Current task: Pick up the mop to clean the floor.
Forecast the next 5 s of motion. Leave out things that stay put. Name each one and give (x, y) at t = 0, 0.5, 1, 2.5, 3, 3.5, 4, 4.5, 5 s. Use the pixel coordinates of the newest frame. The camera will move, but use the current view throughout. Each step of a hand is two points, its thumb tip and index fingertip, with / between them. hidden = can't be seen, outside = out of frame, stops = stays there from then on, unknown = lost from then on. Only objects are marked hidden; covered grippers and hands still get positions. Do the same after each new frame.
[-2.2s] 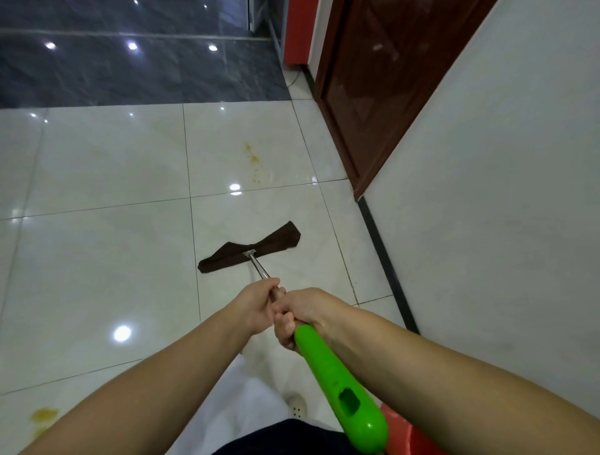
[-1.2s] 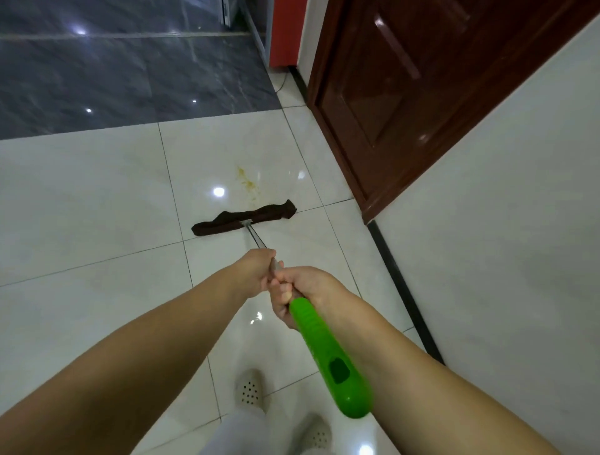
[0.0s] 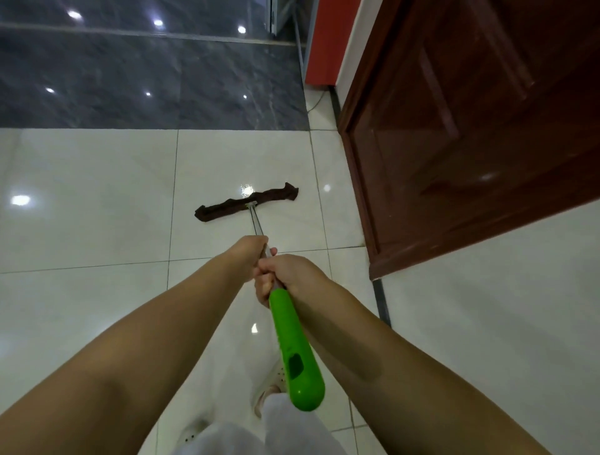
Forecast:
mop with green grip and brown cloth head: (260, 234) (306, 243) (296, 239) (242, 95) (304, 183) (337, 228) (341, 214) (282, 140) (225, 64)
left hand: (268, 241)/(267, 248) (308, 252)/(312, 260) (304, 251)/(306, 258) (252, 117)/(257, 119) (306, 199)/(311, 204) (336, 237)/(350, 241) (347, 223)/(353, 223) (294, 158)/(299, 157) (242, 85)/(246, 83)
right hand: (254, 271)/(257, 269) (314, 282)/(314, 279) (311, 272)/(325, 271) (246, 103)/(253, 93) (314, 198)/(330, 190) (359, 241)/(376, 234) (390, 227)/(407, 228) (317, 141)/(326, 137) (252, 56)/(249, 56)

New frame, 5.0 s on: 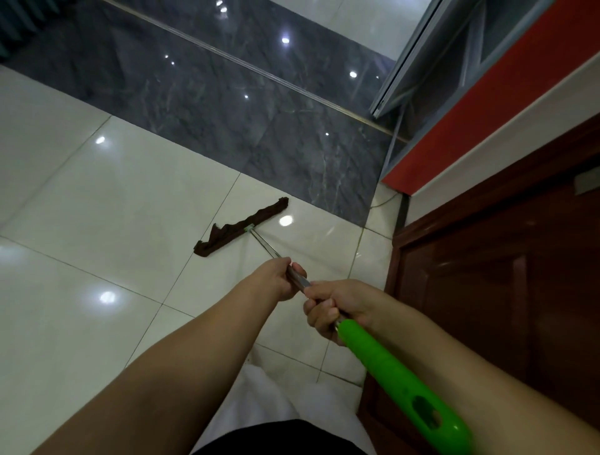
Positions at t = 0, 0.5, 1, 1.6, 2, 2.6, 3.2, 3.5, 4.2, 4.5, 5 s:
mop with green grip and brown cloth head: (277, 257) (283, 190) (296, 178) (334, 130) (295, 105) (251, 105) (280, 73) (255, 85) (114, 136) (49, 158) outside
left hand: (292, 260)/(296, 265) (284, 201)/(289, 200) (292, 192)/(299, 190) (337, 140)/(345, 134) (302, 119)/(308, 110) (252, 123)/(255, 115) (271, 96)/(276, 88) (246, 107)/(251, 99) (122, 144)/(124, 131) (74, 160)/(70, 150) outside
right hand: (303, 298)/(300, 297) (319, 214)/(325, 203) (339, 182)/(343, 166) (383, 123)/(381, 110) (343, 94)/(340, 78) (289, 92)/(282, 80) (312, 45)/(304, 28) (286, 51)/(278, 36) (129, 114)/(128, 98) (65, 143)/(60, 129) outside

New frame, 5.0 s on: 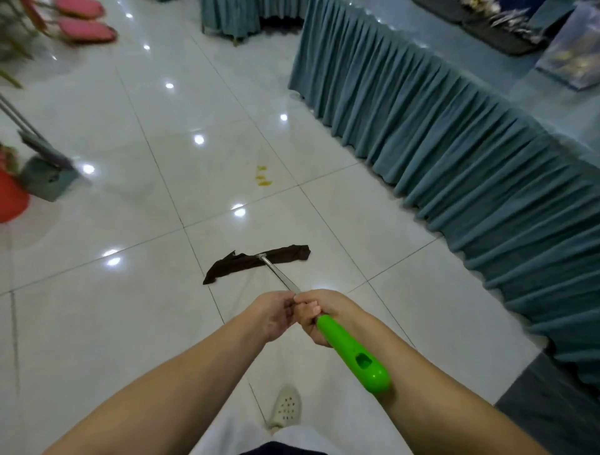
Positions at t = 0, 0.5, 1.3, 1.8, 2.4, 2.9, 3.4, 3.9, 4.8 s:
mop with green grip and brown cloth head: (292, 287) (276, 194) (247, 97) (269, 78) (312, 88) (311, 96) (278, 73) (249, 57) (306, 79)
left hand: (296, 300)/(303, 301) (282, 210)/(286, 206) (250, 122)/(252, 121) (254, 113)/(256, 110) (309, 104)/(313, 105) (306, 113)/(309, 111) (276, 90)/(277, 92) (249, 68)/(250, 69) (305, 98)/(307, 97)
right hand: (293, 302)/(300, 301) (276, 202)/(277, 198) (249, 106)/(250, 101) (272, 86)/(276, 82) (321, 69)/(323, 65) (322, 83)/(326, 77) (283, 60)/(287, 50) (247, 41)/(246, 47) (308, 63)/(312, 57)

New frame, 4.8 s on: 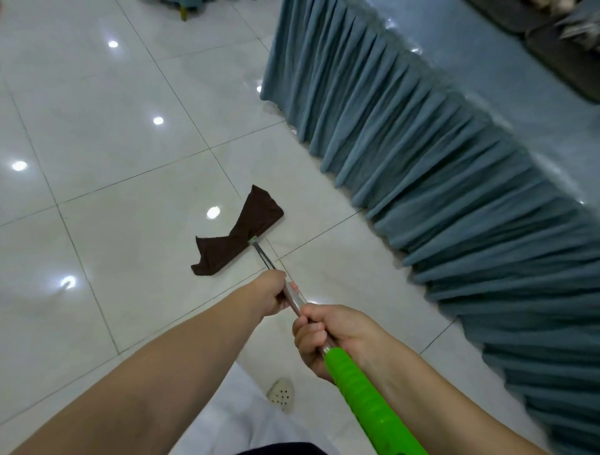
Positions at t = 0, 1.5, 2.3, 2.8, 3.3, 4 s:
mop with green grip and brown cloth head: (287, 286) (190, 228) (170, 140) (237, 163) (348, 195) (321, 131)
left hand: (285, 277)/(289, 282) (200, 229)/(203, 229) (179, 150)/(177, 147) (234, 170)/(237, 170) (329, 203)/(337, 204) (309, 141)/(316, 144)
right hand: (292, 314)/(301, 313) (174, 231)/(183, 224) (155, 135)/(162, 124) (235, 152)/(244, 145) (379, 178)/(385, 173) (339, 118)/(343, 109)

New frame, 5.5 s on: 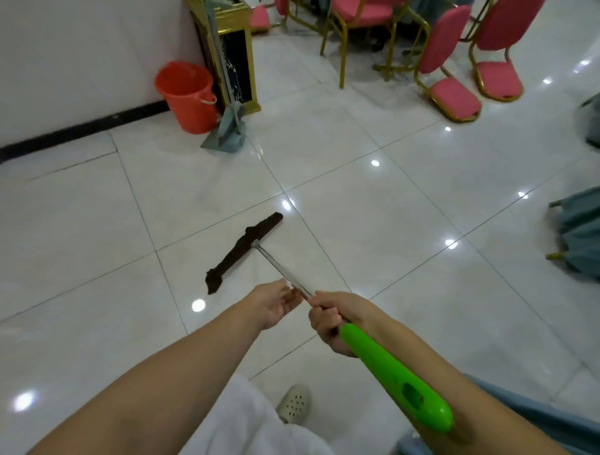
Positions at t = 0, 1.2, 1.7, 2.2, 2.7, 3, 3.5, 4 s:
mop with green grip and brown cloth head: (293, 281) (289, 157) (270, 129) (251, 141) (235, 144) (199, 145) (57, 138) outside
left hand: (291, 282)/(298, 285) (297, 170)/(299, 171) (275, 146)/(276, 144) (255, 160)/(257, 161) (238, 163)/(241, 156) (210, 161)/(217, 159) (90, 156)/(86, 148) (12, 148)/(14, 142)
right hand: (308, 306)/(319, 300) (305, 156)/(303, 150) (276, 116)/(274, 102) (266, 122)/(260, 111) (255, 132)/(254, 121) (210, 132)/(208, 118) (61, 130)/(47, 113) outside

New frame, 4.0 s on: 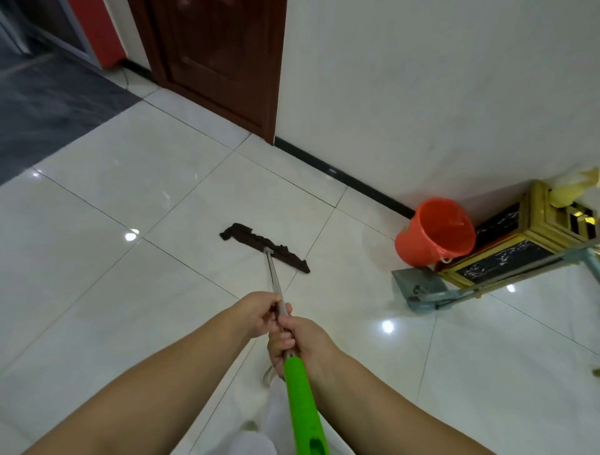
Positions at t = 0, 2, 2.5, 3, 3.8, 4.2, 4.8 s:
mop with green grip and brown cloth head: (278, 293) (322, 82) (339, 95) (332, 72) (330, 93) (374, 66) (382, 27)
left hand: (280, 303)/(286, 307) (323, 88)/(322, 80) (342, 101)/(340, 90) (338, 109)/(336, 106) (332, 111)/(332, 106) (371, 85)/(372, 92) (374, 56)/(373, 57)

